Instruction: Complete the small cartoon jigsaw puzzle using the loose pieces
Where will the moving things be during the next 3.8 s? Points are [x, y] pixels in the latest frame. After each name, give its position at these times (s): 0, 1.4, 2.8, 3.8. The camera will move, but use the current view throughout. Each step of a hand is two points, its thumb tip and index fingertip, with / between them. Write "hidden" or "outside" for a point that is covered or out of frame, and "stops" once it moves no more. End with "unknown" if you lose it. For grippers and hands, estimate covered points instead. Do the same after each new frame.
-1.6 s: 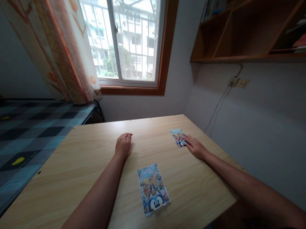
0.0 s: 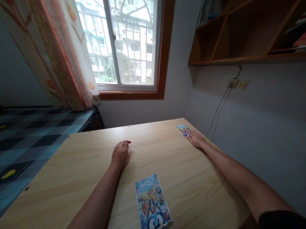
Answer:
Bluey cartoon picture sheet: [152, 201] [152, 201] [152, 201] [198, 140]
right hand: [187, 136]/[187, 131] [188, 142]/[188, 136] [175, 188]/[167, 165] [202, 143]/[198, 139]

